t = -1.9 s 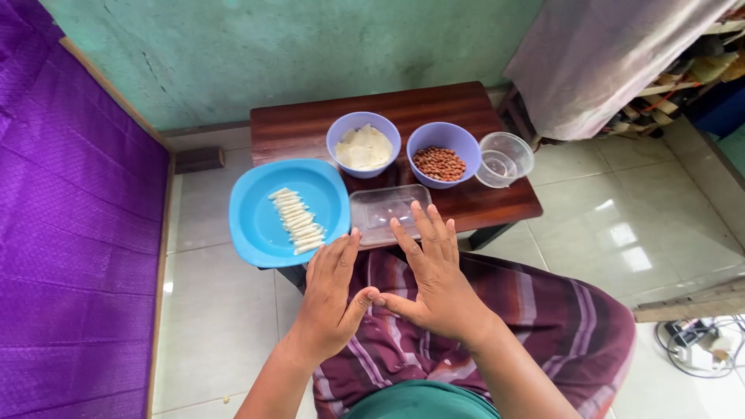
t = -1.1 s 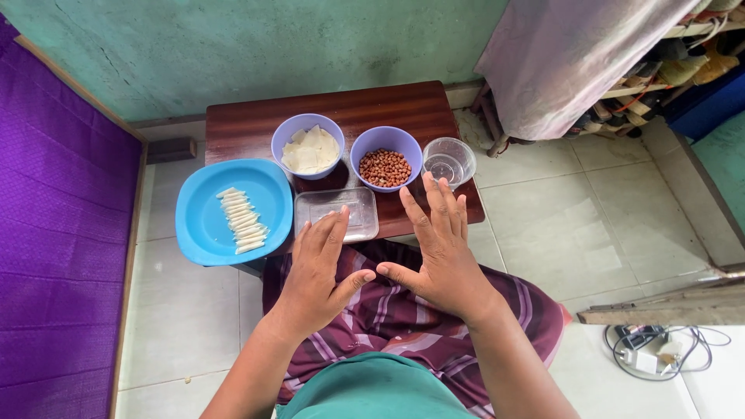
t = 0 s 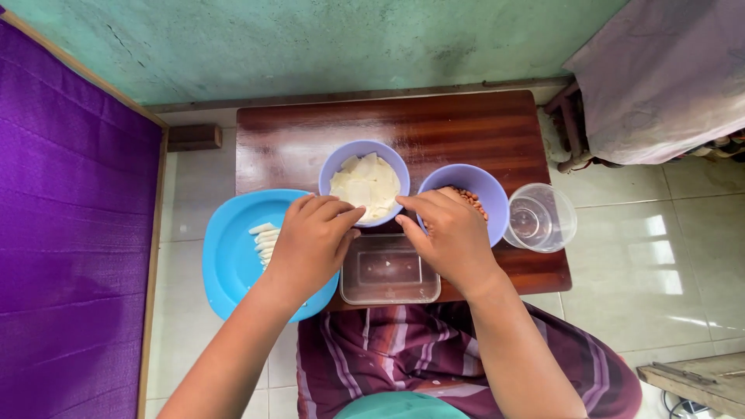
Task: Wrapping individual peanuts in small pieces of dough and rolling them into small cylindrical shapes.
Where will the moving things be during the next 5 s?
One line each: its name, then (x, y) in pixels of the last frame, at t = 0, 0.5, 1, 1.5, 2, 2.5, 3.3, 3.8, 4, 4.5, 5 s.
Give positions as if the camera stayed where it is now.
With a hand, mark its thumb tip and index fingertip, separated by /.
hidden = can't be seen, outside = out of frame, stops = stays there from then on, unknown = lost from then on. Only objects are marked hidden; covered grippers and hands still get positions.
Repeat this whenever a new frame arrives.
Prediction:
small white dough square: hidden hidden hidden (440, 324) (518, 397) (521, 387) (471, 324) (468, 330) (474, 337) (488, 351) (488, 355)
left hand: (357, 231)/(363, 211) (355, 185)/(363, 183) (350, 197)/(356, 196) (431, 332)/(432, 326) (520, 407)/(522, 401) (504, 401)/(508, 390) (465, 330)/(461, 314) (466, 342)/(468, 321) (472, 349)/(475, 326) (485, 363)/(487, 340) (483, 364)/(486, 339)
right hand: (397, 218)/(396, 202) (379, 198)/(380, 186) (382, 216)/(384, 196) (445, 321)/(446, 320) (519, 392)/(521, 381) (514, 393)/(518, 386) (471, 336)/(475, 329) (473, 343)/(477, 331) (477, 347)/(482, 336) (491, 359)/(497, 344) (494, 364)/(501, 345)

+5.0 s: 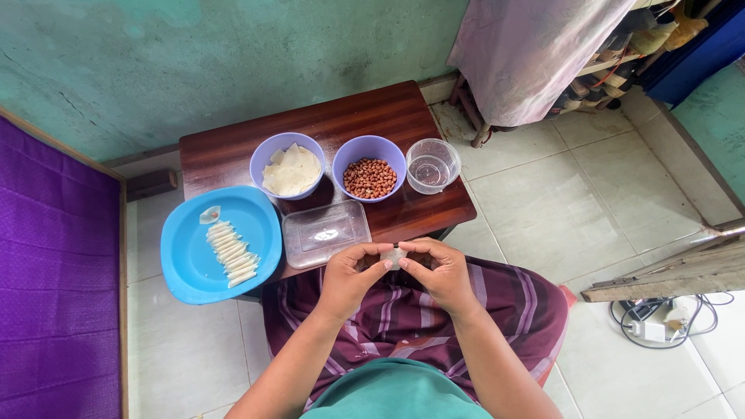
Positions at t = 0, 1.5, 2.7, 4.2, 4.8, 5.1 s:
small white dough square: (393, 257) (353, 232) hidden hidden hidden hidden
small white dough wrapper: (209, 214) (209, 214) (209, 214) hidden (185, 202) (184, 208)
left hand: (392, 265)/(391, 247) (349, 236)/(347, 221) (190, 198)/(194, 189) (187, 213)/(190, 210) stops
right hand: (399, 262)/(400, 246) (360, 232)/(361, 214) (241, 183)/(230, 170) (199, 205)/(213, 204) (187, 207)/(192, 203) (182, 206)/(186, 201)

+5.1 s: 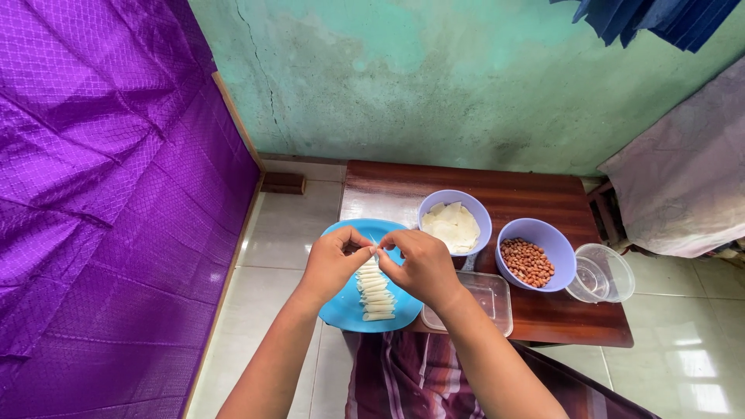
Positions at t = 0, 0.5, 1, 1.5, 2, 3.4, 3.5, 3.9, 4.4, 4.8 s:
small white dough wrapper: (374, 248) (447, 309) (552, 388) (600, 416) (591, 417) (576, 413) (576, 413) (571, 412) (579, 417) (583, 414)
reddish-brown peanut: hidden hidden (591, 404) outside outside (593, 409) (591, 407) (581, 398) (590, 405) (591, 410)
left hand: (370, 252)/(371, 249) (441, 311)/(442, 307) (550, 387)/(548, 381) (601, 412)/(610, 407) (594, 418)/(603, 409) (582, 408)/(575, 384) (582, 408)/(576, 383) (581, 406)/(575, 384) (599, 418)/(596, 399) outside/(599, 408)
right hand: (381, 249)/(385, 246) (457, 323)/(463, 313) (603, 407)/(610, 407) outside outside/(637, 417) (591, 412)/(598, 403) (589, 409)/(596, 401) (580, 401)/(587, 394) (580, 408)/(593, 391) (577, 410)/(596, 387)

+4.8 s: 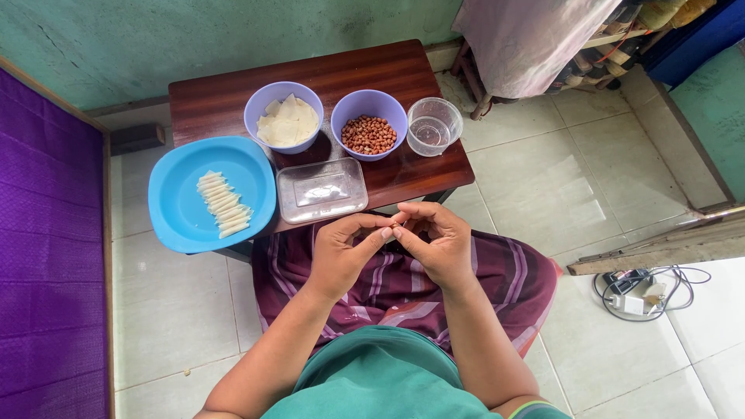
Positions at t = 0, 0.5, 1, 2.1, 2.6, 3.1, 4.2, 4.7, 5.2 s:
left hand: (394, 233)/(395, 221) (394, 235)/(394, 228) (397, 233)/(387, 230) (391, 242)/(380, 223) (392, 238)/(375, 232) (392, 242)/(380, 240) (389, 245)/(370, 231) (387, 246)/(371, 234) (380, 247)/(375, 231)
right hand: (390, 232)/(399, 208) (390, 237)/(398, 220) (387, 240)/(393, 225) (389, 237)/(394, 217) (398, 233)/(387, 223) (385, 246)/(388, 233) (383, 254)/(385, 232) (379, 253)/(382, 237) (385, 250)/(389, 242)

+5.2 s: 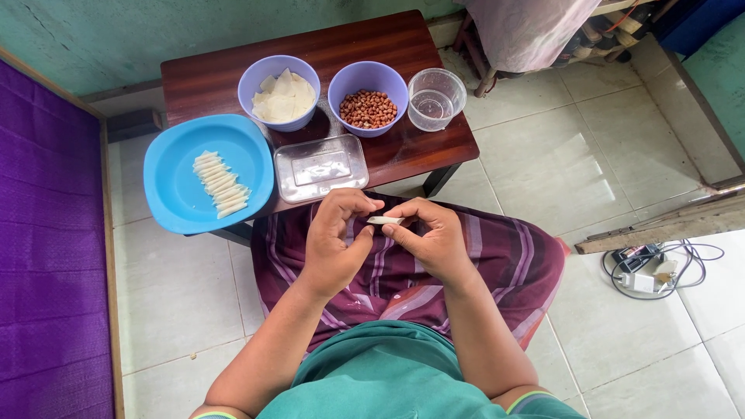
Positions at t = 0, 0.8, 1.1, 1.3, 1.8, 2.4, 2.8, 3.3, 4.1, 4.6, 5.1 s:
small white dough wrapper: (384, 220) (391, 233) (399, 242) (403, 248) (402, 259) (388, 278) (371, 267) (290, 209) (187, 132) (195, 140) (200, 145)
left hand: (377, 226)/(371, 209) (399, 243)/(382, 211) (400, 246)/(388, 227) (400, 251)/(388, 228) (398, 265)/(386, 245) (399, 285)/(397, 279) (379, 277)/(371, 258) (295, 215)/(280, 194) (183, 134)/(180, 114) (186, 142)/(189, 125) (188, 143)/(190, 127)
right hand: (382, 230)/(387, 221) (391, 237)/(396, 229) (393, 243)/(398, 238) (396, 249)/(401, 244) (399, 270)/(401, 258) (396, 273)/(397, 261) (380, 266)/(384, 253) (301, 213)/(304, 199) (194, 131)/(190, 129) (197, 135)/(193, 136) (200, 137)/(194, 139)

